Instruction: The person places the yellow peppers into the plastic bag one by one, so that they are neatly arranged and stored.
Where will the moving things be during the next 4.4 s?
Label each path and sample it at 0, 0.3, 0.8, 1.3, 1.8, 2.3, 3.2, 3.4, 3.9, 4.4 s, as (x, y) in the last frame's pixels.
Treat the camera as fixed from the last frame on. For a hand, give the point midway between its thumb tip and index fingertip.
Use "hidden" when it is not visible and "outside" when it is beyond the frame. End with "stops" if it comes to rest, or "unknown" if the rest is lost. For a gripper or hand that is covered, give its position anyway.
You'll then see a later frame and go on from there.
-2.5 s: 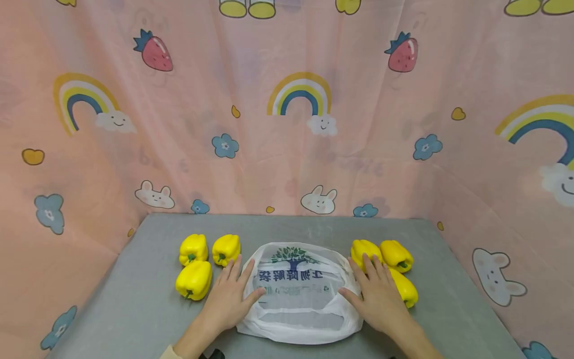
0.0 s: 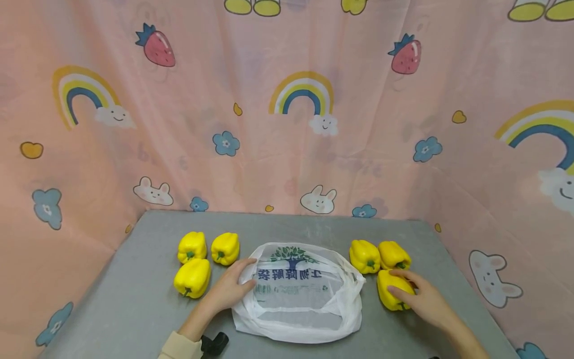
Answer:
yellow bell pepper: (395, 289) (393, 286) (380, 276) (360, 267) (337, 263) (314, 261) (285, 264) (281, 265) (274, 264) (271, 263)
right hand: (394, 276) (392, 274) (381, 265) (363, 255) (338, 252) (316, 251) (287, 253) (282, 255) (276, 252) (284, 253)

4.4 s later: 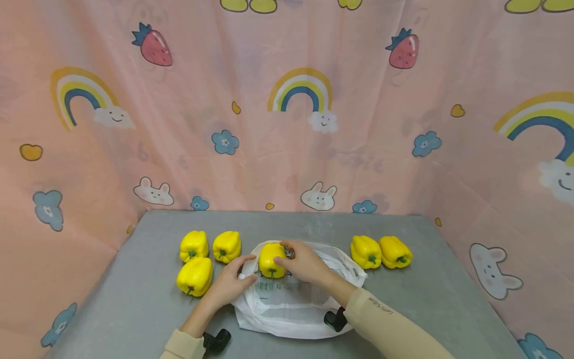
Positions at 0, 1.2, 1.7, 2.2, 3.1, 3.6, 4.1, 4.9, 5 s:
yellow bell pepper: (396, 252) (396, 252) (396, 252) (396, 252) (395, 254) (396, 256) (401, 254) (384, 244) (379, 244)
right hand: (285, 250) (351, 231) (379, 223) (396, 225) (400, 241) (400, 246) (406, 243) (390, 235) (383, 234)

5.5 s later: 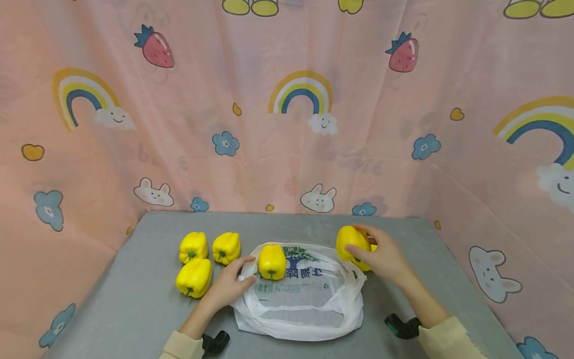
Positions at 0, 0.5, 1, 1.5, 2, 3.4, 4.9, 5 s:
yellow bell pepper: (352, 243) (332, 245) (314, 249) (305, 256) (301, 261) stops
right hand: (357, 235) (336, 237) (317, 241) (306, 247) (303, 250) (345, 235) (369, 244) (369, 245)

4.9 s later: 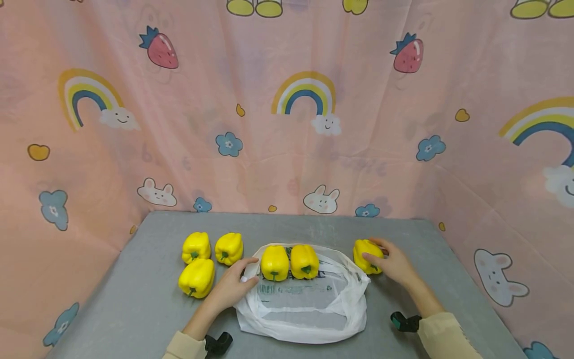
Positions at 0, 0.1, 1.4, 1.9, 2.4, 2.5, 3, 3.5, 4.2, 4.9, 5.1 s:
yellow bell pepper: (368, 256) (368, 256) (350, 244) (334, 256) (331, 262) stops
right hand: (373, 246) (372, 246) (356, 235) (338, 247) (334, 254) (333, 256) (331, 257) (338, 253) (356, 265) (352, 273) (352, 273)

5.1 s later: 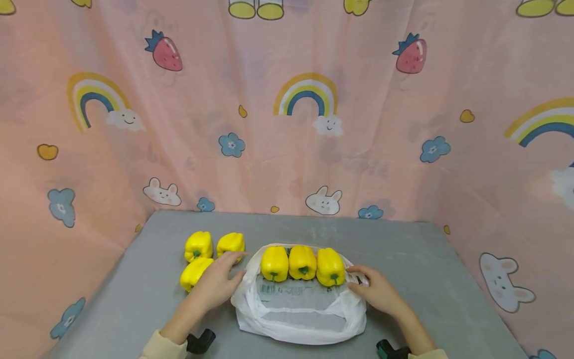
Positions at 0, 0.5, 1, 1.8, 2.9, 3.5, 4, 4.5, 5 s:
yellow bell pepper: (195, 274) (195, 274) (200, 277) (203, 278) (215, 269) (243, 268) (264, 275) (284, 284) (302, 296)
left hand: (255, 262) (234, 254) (215, 256) (219, 265) (231, 258) (259, 260) (279, 265) (299, 275) (319, 286)

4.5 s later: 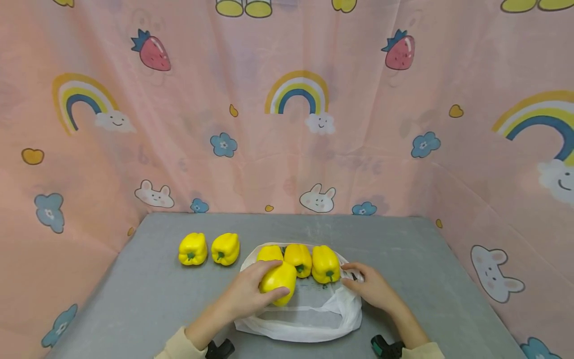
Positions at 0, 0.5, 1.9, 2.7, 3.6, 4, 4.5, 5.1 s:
yellow bell pepper: (279, 283) (297, 294) (327, 302) stops
left hand: (294, 274) (314, 283) (334, 291) (317, 286) (269, 253) (250, 242) (238, 232) (239, 236)

